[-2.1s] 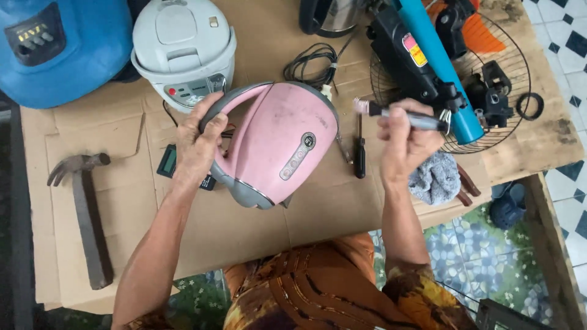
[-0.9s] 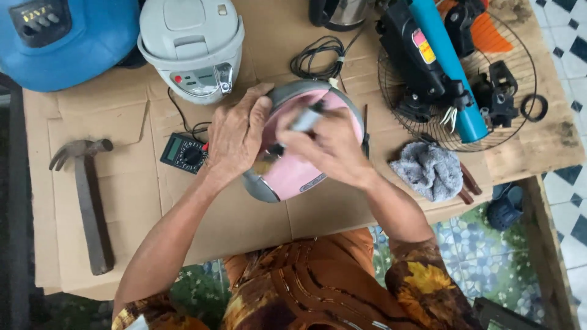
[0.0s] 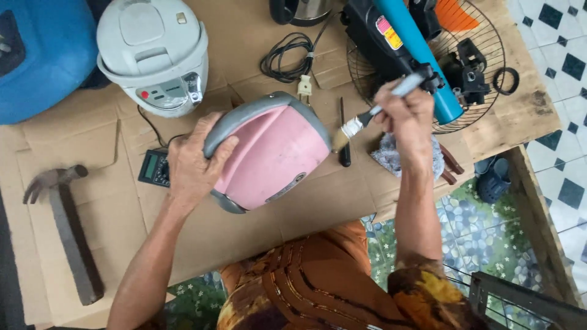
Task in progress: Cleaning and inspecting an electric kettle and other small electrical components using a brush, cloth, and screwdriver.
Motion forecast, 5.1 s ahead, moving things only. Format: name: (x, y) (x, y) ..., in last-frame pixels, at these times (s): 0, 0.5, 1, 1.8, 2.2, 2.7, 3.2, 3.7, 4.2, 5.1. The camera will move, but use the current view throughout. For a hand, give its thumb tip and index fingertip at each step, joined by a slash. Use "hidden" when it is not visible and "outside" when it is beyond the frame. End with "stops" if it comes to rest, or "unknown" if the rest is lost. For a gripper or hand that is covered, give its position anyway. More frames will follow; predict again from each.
pink electric kettle: (269, 154) (268, 153) (275, 157) (248, 142) (273, 133) (280, 61) (195, 3) outside (221, 1) (231, 9)
black-handled paintbrush: (378, 110) (376, 118) (342, 85) (382, 153) (381, 155) (380, 157) stops
left hand: (236, 138)/(227, 116) (235, 138)/(218, 118) (246, 146)/(213, 110) (278, 123)/(260, 118) (363, 151)/(361, 141) (256, 202)/(258, 196) (241, 205)/(236, 195) (175, 93)/(147, 61) (189, 126)/(176, 104) (195, 174)/(178, 153)
right hand: (383, 90)/(378, 100) (385, 104)/(378, 109) (351, 80)/(346, 76) (379, 167)/(373, 156) (329, 175)/(335, 144) (343, 79)/(362, 62) outside outside (236, 3)/outside (430, 99)/(454, 86)

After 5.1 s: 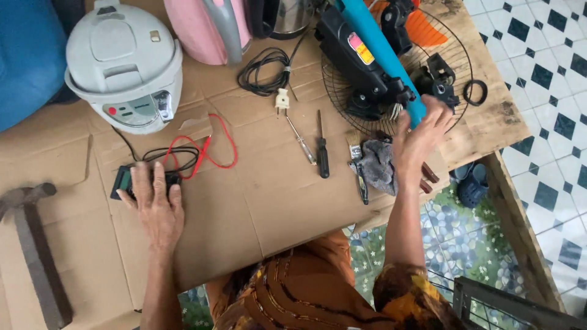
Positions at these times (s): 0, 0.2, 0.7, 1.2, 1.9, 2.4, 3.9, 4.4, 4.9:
black fan column with stickers: (355, 57) (355, 57) (367, 47) (285, 146) (265, 196) (255, 196) (256, 115) (243, 101) (234, 111)
coiled black power cord with plug: (266, 72) (266, 72) (266, 72) (266, 72) (266, 72) (227, 121) (181, 79) stops
black plastic fan neck joint: (363, 106) (363, 106) (363, 106) (363, 106) (363, 106) (363, 106) (363, 106) (361, 100) (307, 142)
left hand: (174, 185)/(157, 164) (188, 220)/(169, 203) (237, 284)/(232, 265) (241, 279)/(237, 266) (225, 233)/(224, 208) (212, 119)/(202, 103) (248, 140)/(253, 103) (233, 124)/(235, 87) (260, 143)/(255, 123)
right hand: (400, 109)/(421, 96) (403, 101)/(424, 84) (408, 85)/(421, 72) (339, 169)/(345, 154) (309, 203)/(302, 193) (305, 185)/(294, 181) (383, 105)/(376, 102) (358, 107)/(377, 92) (314, 166)/(337, 138)

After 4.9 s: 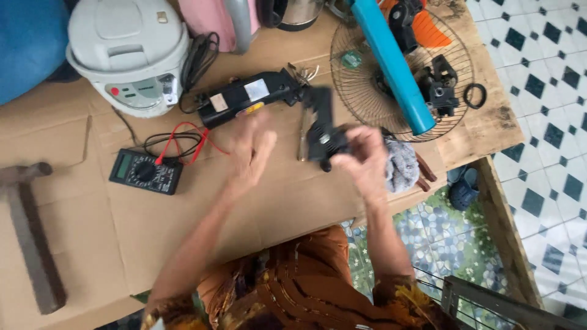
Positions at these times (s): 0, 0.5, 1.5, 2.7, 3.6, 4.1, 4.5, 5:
black plastic fan neck joint: (324, 133) (259, 155) (259, 155) (264, 152) (265, 151) (266, 150) (267, 151) (264, 159)
black-handled screwdriver: (328, 142) (328, 142) (328, 142) (336, 148) (298, 165) (299, 163) (297, 154) hidden
left hand: (272, 133)/(267, 113) (270, 172)/(259, 146) (276, 177)/(243, 145) (277, 181)/(249, 146) (281, 180)/(252, 143) (281, 181)/(253, 142) (282, 181)/(253, 144) (277, 180)/(250, 144)
right hand: (324, 159)/(349, 133) (291, 173)/(300, 158) (306, 159)/(300, 151) (336, 160)/(340, 142) (307, 175)/(303, 160) (311, 174)/(302, 162) (311, 160)/(303, 153) (253, 129)/(261, 136)

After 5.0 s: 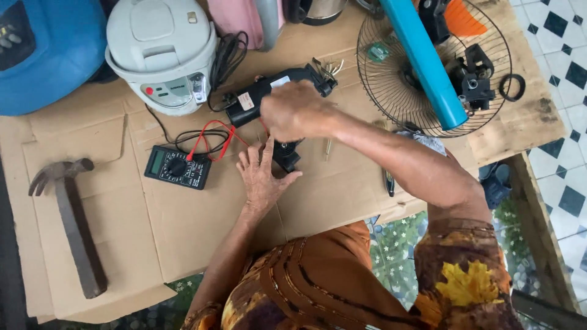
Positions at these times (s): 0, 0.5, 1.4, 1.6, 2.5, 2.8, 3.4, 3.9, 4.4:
black plastic fan neck joint: (287, 154) (295, 135) (279, 153) (279, 152) (281, 150) (282, 148) (278, 153) stops
black-handled screwdriver: hidden hidden hidden hidden hidden hidden hidden (295, 134) (260, 109)
left hand: (299, 175)/(273, 138) (297, 170)/(275, 146) (292, 143)/(285, 141) (293, 146)/(285, 140) (292, 173)/(266, 136) stops
right hand: (276, 124)/(284, 130) (251, 141)/(247, 152) (280, 106)/(263, 109) (276, 134)/(257, 144) (323, 112)/(311, 126) (327, 101)/(310, 117) (244, 100)/(252, 114) (299, 134)/(291, 128) (254, 117)/(246, 109)

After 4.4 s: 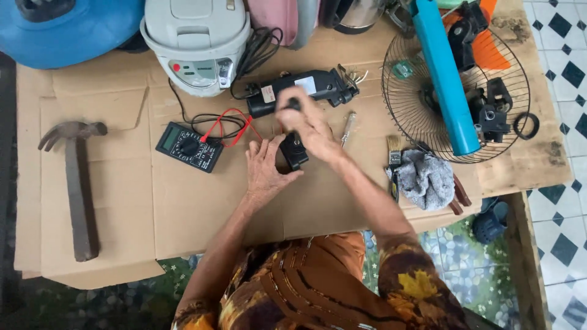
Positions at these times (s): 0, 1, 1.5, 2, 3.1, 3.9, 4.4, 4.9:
black-handled screwdriver: (293, 106) (310, 131) (318, 142) (322, 146) (330, 142) (332, 132) (334, 134) (331, 148)
right hand: (285, 113)/(279, 104) (322, 97)/(316, 102) (338, 101)/(336, 126) (363, 120)/(350, 143) (369, 119)/(354, 131) (329, 126)/(325, 120) (333, 128)/(330, 124) (342, 147)/(335, 143)

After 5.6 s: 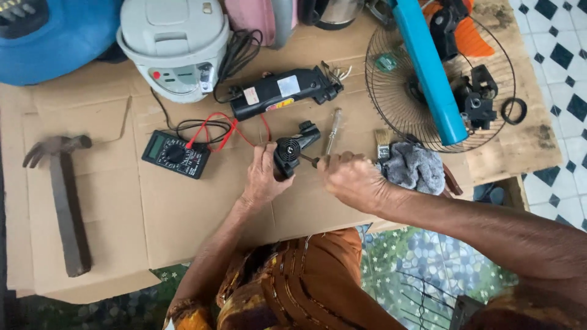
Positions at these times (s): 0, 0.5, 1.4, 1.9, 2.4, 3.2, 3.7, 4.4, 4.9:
black plastic fan neck joint: (292, 149) (292, 152) (293, 150) (293, 148) (292, 151) (291, 150) (289, 148) (291, 139) (286, 137)
black-handled screwdriver: (316, 162) (323, 161) (324, 165) (326, 172) (325, 164) (319, 158) (321, 171) (359, 155) (340, 171)
left hand: (292, 176)/(276, 146) (292, 175)/(277, 146) (292, 171)/(280, 148) (291, 171)/(279, 148) (290, 174)/(278, 149) (289, 170)/(278, 145) (289, 172)/(273, 143) (262, 150)/(278, 156) (244, 152)/(285, 154)
right hand: (335, 167)/(335, 164) (337, 172)/(336, 160) (329, 174)/(340, 169) (329, 169)/(330, 184) (333, 174)/(344, 169) (328, 165)/(336, 164) (322, 175)/(330, 176) (364, 162)/(367, 157) (347, 176)/(353, 164)

